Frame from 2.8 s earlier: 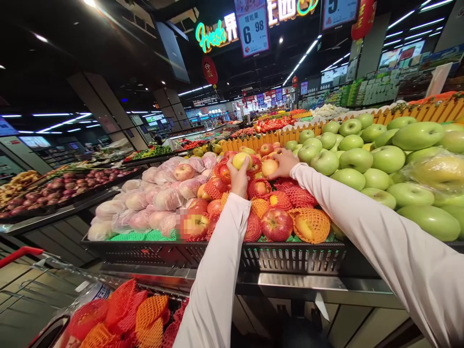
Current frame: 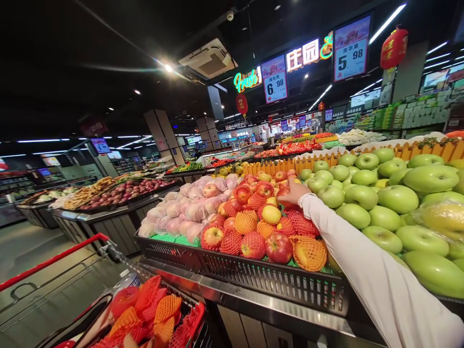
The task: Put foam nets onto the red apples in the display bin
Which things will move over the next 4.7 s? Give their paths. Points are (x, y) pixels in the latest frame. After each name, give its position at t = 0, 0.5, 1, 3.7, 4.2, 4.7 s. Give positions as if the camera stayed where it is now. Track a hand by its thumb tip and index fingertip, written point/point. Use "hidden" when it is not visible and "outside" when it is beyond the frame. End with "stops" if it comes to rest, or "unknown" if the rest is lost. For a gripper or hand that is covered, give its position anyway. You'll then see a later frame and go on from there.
red-yellow apple: (284, 194) (282, 201) (284, 201) hidden hidden (282, 204)
orange foam net: (126, 322) (133, 291) (138, 267) outside (265, 181) (280, 189)
orange foam net: hidden hidden (196, 279) outside (254, 176) (267, 183)
right hand: (278, 200)/(285, 185) (277, 208)/(279, 196) (277, 205)/(280, 197) (282, 198)/(288, 195) unknown

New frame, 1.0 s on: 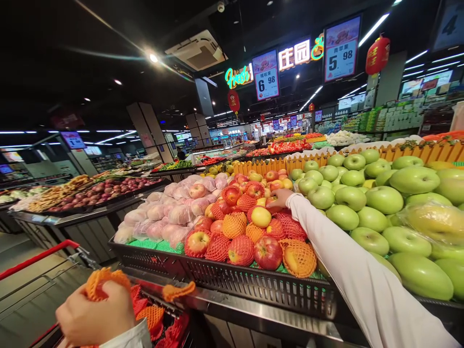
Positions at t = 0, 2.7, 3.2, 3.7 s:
orange foam net: (106, 282) outside (254, 182) (270, 190)
orange foam net: (178, 290) outside (243, 177) (256, 184)
left hand: (106, 287)/(89, 283) outside (253, 183)/(247, 180) (266, 182)/(259, 182)

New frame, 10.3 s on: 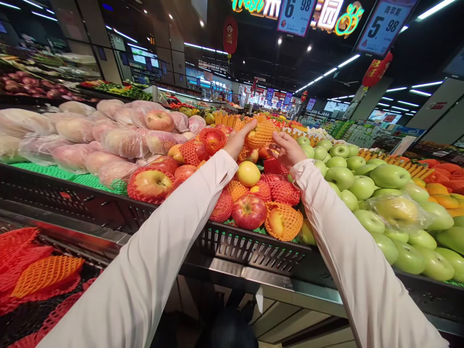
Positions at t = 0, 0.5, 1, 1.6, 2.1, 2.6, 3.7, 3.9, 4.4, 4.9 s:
yellow apple: (248, 173) (248, 173) (248, 173) (248, 173) (248, 173) (248, 173) (248, 173) (248, 173) (246, 172) (267, 139)
red-yellow apple: (260, 133) (264, 135) (269, 146) (266, 160) (265, 165) (265, 165) (265, 165) (265, 165) hidden hidden
orange foam net: (260, 131) (264, 145) (268, 150) (266, 162) (266, 166) (266, 166) (266, 166) (266, 166) hidden hidden
orange foam net: hidden (249, 150) (252, 148) (245, 134) (246, 133) (256, 130) (259, 134) (265, 132) (267, 180) (268, 165)
right hand: (271, 131)/(275, 137) (273, 130)/(274, 140) (264, 140)/(268, 139) (259, 144)/(268, 155) (261, 137)/(266, 149) (258, 137)/(265, 139) (267, 129)/(263, 140) (279, 117)/(273, 126) (241, 174)/(254, 167) (257, 152)/(266, 133)

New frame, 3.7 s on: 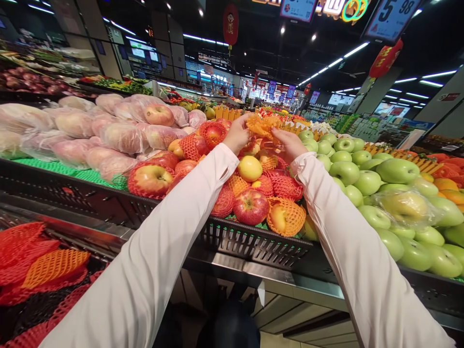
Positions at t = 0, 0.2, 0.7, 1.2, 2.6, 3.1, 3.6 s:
yellow apple: (250, 168) (250, 168) (247, 167) (269, 133) hidden hidden (265, 137)
orange foam net: (261, 127) (267, 125) (269, 175) (270, 159) (251, 153) (259, 146) (264, 140)
left hand: (267, 125)/(260, 119) (264, 135)/(258, 128) (250, 107)/(251, 124) (271, 121)/(268, 133) unknown
right hand: (269, 121)/(265, 134) (282, 108)/(275, 119) (242, 169)/(255, 161) (259, 146)/(268, 127) (255, 157)/(253, 125) (263, 134)/(269, 116) (274, 121)/(275, 110)

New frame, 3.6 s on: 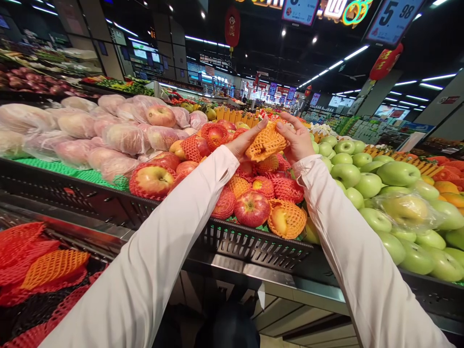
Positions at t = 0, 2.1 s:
orange foam net: (265, 142) (274, 136)
left hand: (270, 114)/(283, 126) (275, 126)/(263, 133)
right hand: (276, 123)/(276, 112) (268, 137)/(278, 134)

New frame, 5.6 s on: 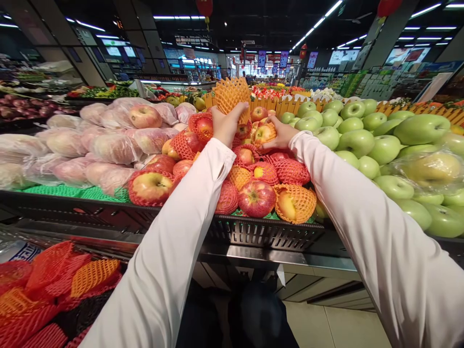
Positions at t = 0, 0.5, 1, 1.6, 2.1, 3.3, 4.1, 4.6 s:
yellow apple: (232, 98) (251, 103) (269, 109) (271, 125) (284, 120) stops
red-yellow apple: (264, 134) (263, 143) (263, 144) (263, 144) (263, 144) (263, 144) hidden hidden
orange foam net: (232, 95) (251, 101) (269, 108) (276, 124) (288, 121) stops
red foam net: hidden hidden hidden hidden hidden hidden (214, 183) (241, 146)
right hand: (259, 147)/(262, 125) (258, 155)/(260, 132) (257, 122)/(263, 104) (276, 142)/(279, 112) (273, 117)/(282, 99) (278, 110)/(277, 111) (241, 141)/(230, 145) (245, 148)/(226, 131)

